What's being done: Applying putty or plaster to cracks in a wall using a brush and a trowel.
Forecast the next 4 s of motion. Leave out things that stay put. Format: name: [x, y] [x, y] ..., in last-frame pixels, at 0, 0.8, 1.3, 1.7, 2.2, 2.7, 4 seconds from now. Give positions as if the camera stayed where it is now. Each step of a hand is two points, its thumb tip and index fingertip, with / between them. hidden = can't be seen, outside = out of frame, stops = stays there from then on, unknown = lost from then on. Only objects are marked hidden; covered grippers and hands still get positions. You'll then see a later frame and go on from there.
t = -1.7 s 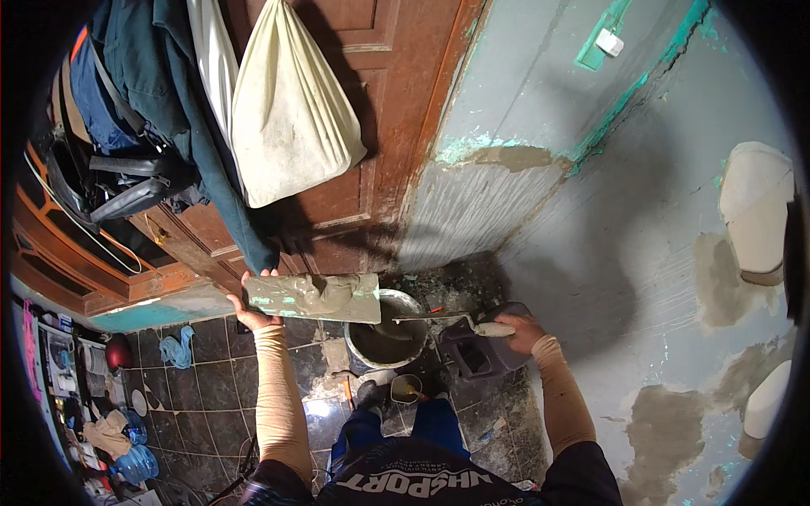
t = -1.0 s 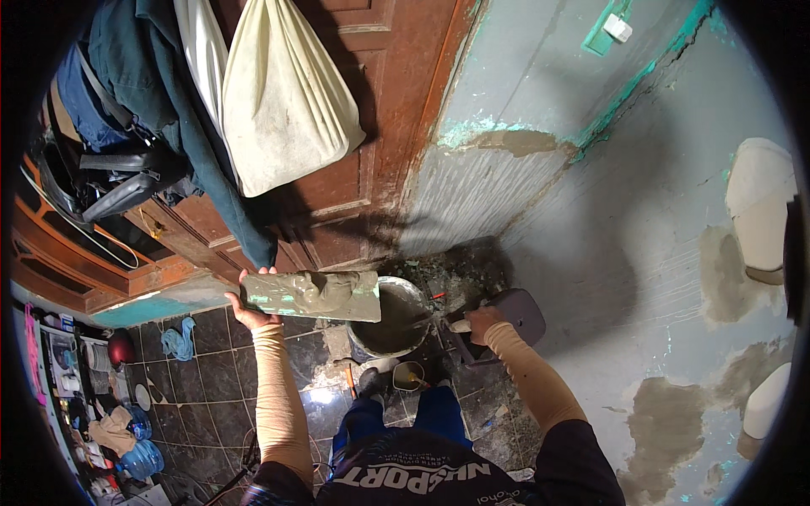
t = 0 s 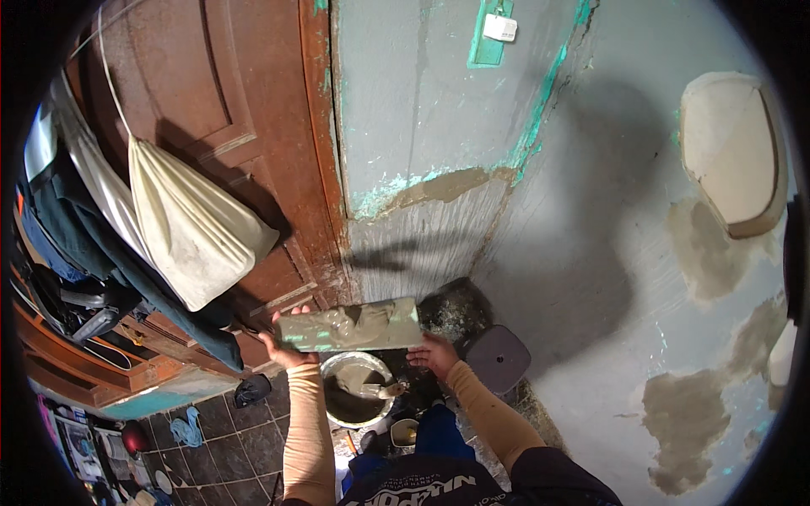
long plastering float with green handle: [349, 326] [435, 228] [424, 222] [423, 217] [413, 208] [431, 185] [430, 202]
left hand: [261, 333]/[283, 310] [368, 240]/[378, 228] [366, 237]/[379, 229] [362, 239]/[373, 232] [356, 226]/[367, 221] [365, 205]/[376, 201] [369, 219]/[372, 216]
right hand: [418, 346]/[413, 339] [471, 237]/[461, 227] [458, 226]/[454, 219] [456, 219]/[447, 218] [454, 200]/[444, 204] [476, 184]/[464, 185] [471, 205]/[466, 198]

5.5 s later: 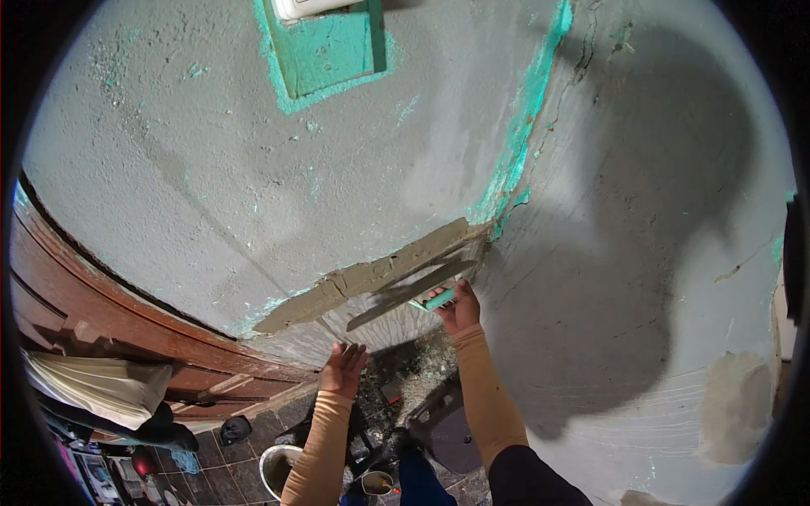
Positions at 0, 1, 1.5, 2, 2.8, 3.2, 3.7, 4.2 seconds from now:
long plastering float with green handle: [411, 293] [371, 286] [402, 288] [367, 259] [361, 258] [449, 292] [430, 253] [298, 298]
left hand: [333, 345]/[346, 345] [259, 421]/[275, 418] [259, 425]/[274, 425] [253, 431]/[267, 431] [253, 431]/[268, 430] [258, 433]/[272, 433] [243, 453]/[258, 451] [224, 451]/[241, 449]
right hand: [460, 279]/[452, 279] [419, 270]/[416, 271] [464, 276]/[452, 273] [425, 238]/[420, 242] [422, 237]/[416, 238] [482, 264]/[479, 260] [453, 238]/[449, 241] [309, 302]/[309, 304]

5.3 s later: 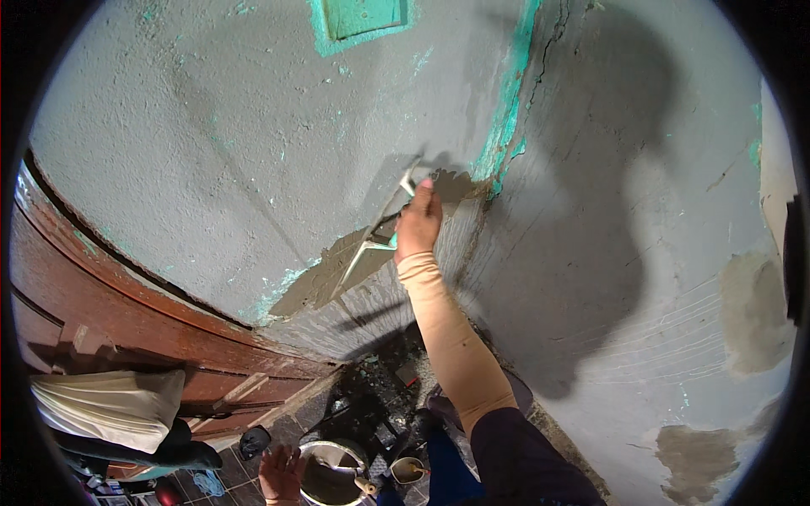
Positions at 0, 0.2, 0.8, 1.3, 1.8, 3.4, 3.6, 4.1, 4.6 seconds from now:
long plastering float with green handle: [380, 225] [428, 230] [412, 229] [444, 245] [396, 239] [276, 303] [294, 304] [315, 323] [235, 295]
left hand: [261, 454]/[278, 448] [266, 449]/[284, 444] [273, 458]/[291, 454] [277, 450]/[295, 444] [277, 455]/[295, 450] outside outside outside/[276, 505] outside/[276, 504]
right hand: [427, 183]/[417, 194] [492, 195]/[471, 212] [463, 210]/[450, 221] [491, 211]/[480, 225] [445, 208]/[435, 217] [331, 265]/[326, 268] [358, 271]/[337, 283] [320, 323]/[324, 319] [243, 286]/[259, 286]

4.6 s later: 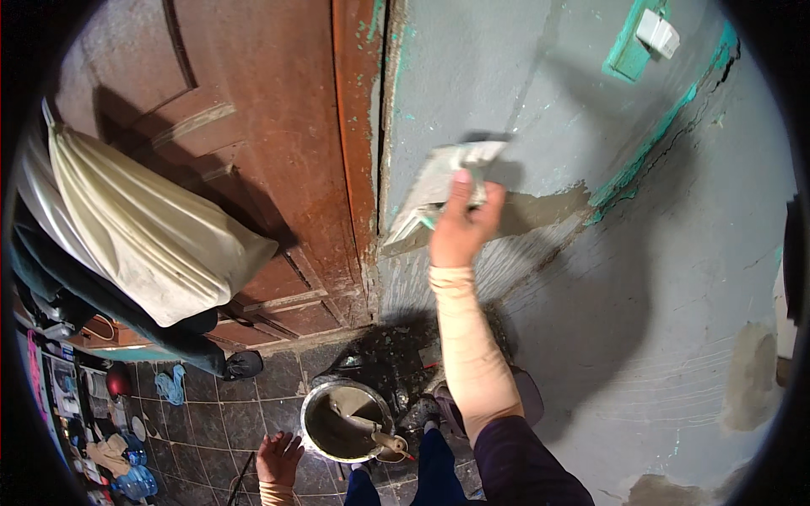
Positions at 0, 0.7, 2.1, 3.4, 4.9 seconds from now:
long plastering float with green handle: [443, 186] [455, 246] [478, 336] [530, 401] [540, 311]
left hand: [264, 437]/[280, 438] [255, 444]/[270, 442] [398, 393]/[396, 371] [501, 437]/[504, 420] [476, 341]/[482, 328]
right hand: [469, 180]/[469, 190] [502, 237]/[493, 238] [530, 353]/[512, 337] [564, 416]/[564, 407] [566, 314]/[566, 301]

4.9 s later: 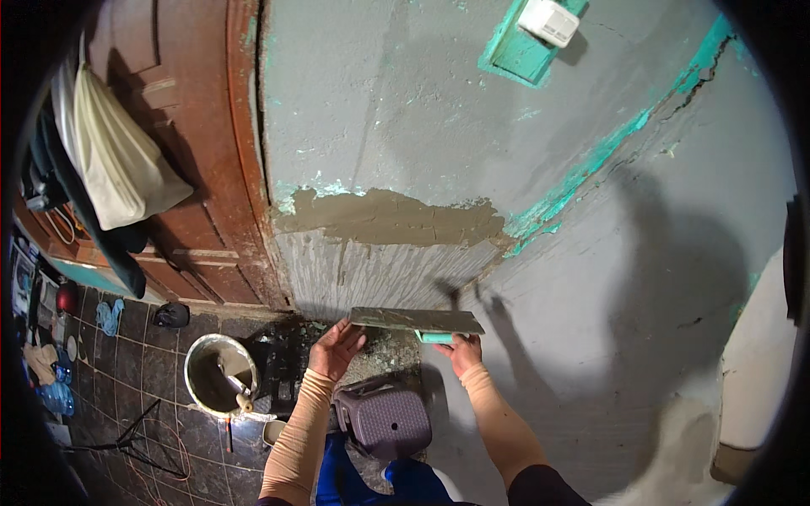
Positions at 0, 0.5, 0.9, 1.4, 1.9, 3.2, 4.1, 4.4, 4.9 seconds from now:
long plastering float with green handle: [416, 321] [416, 258] [422, 249] [441, 204] [424, 249] [445, 205] [383, 300] [367, 271] [378, 182]
left hand: [334, 327]/[350, 319] [351, 270]/[353, 264] [354, 254]/[362, 247] [362, 207]/[378, 197] [323, 312]/[337, 302] [288, 370]/[300, 364] [310, 384]/[317, 370] [301, 391]/[307, 379] [246, 446]/[255, 435]
right hand: [452, 335]/[456, 323] [437, 269]/[437, 259] [445, 258]/[447, 252] [478, 221]/[480, 214] [460, 263]/[460, 254] [486, 226]/[484, 218] [422, 319]/[427, 304] [399, 282]/[399, 271] [421, 211]/[426, 197]

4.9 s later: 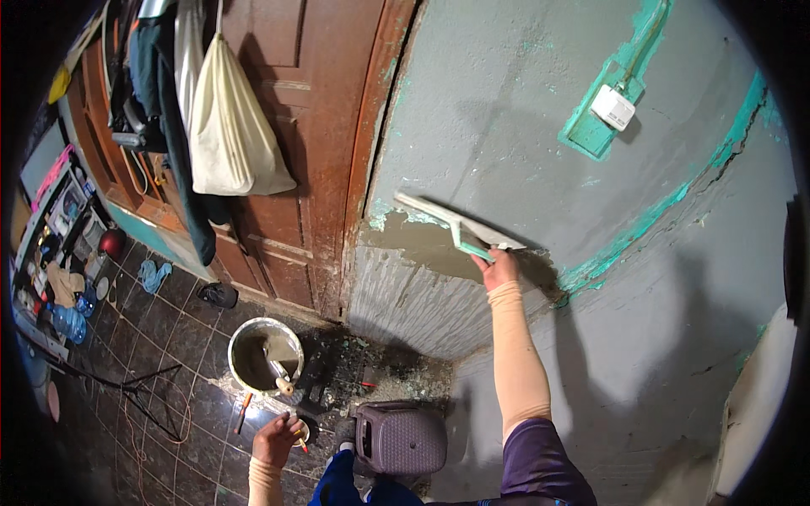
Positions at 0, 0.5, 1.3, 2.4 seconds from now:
long plastering float with green handle: [458, 223] [384, 384] [197, 393] [233, 405]
left hand: [280, 423]/[290, 416] [353, 445]/[355, 430] [201, 405]/[204, 396] [226, 415]/[230, 408]
right hand: [490, 255]/[495, 243] [427, 406]/[430, 397] [285, 390]/[294, 382] [281, 383]/[285, 378]

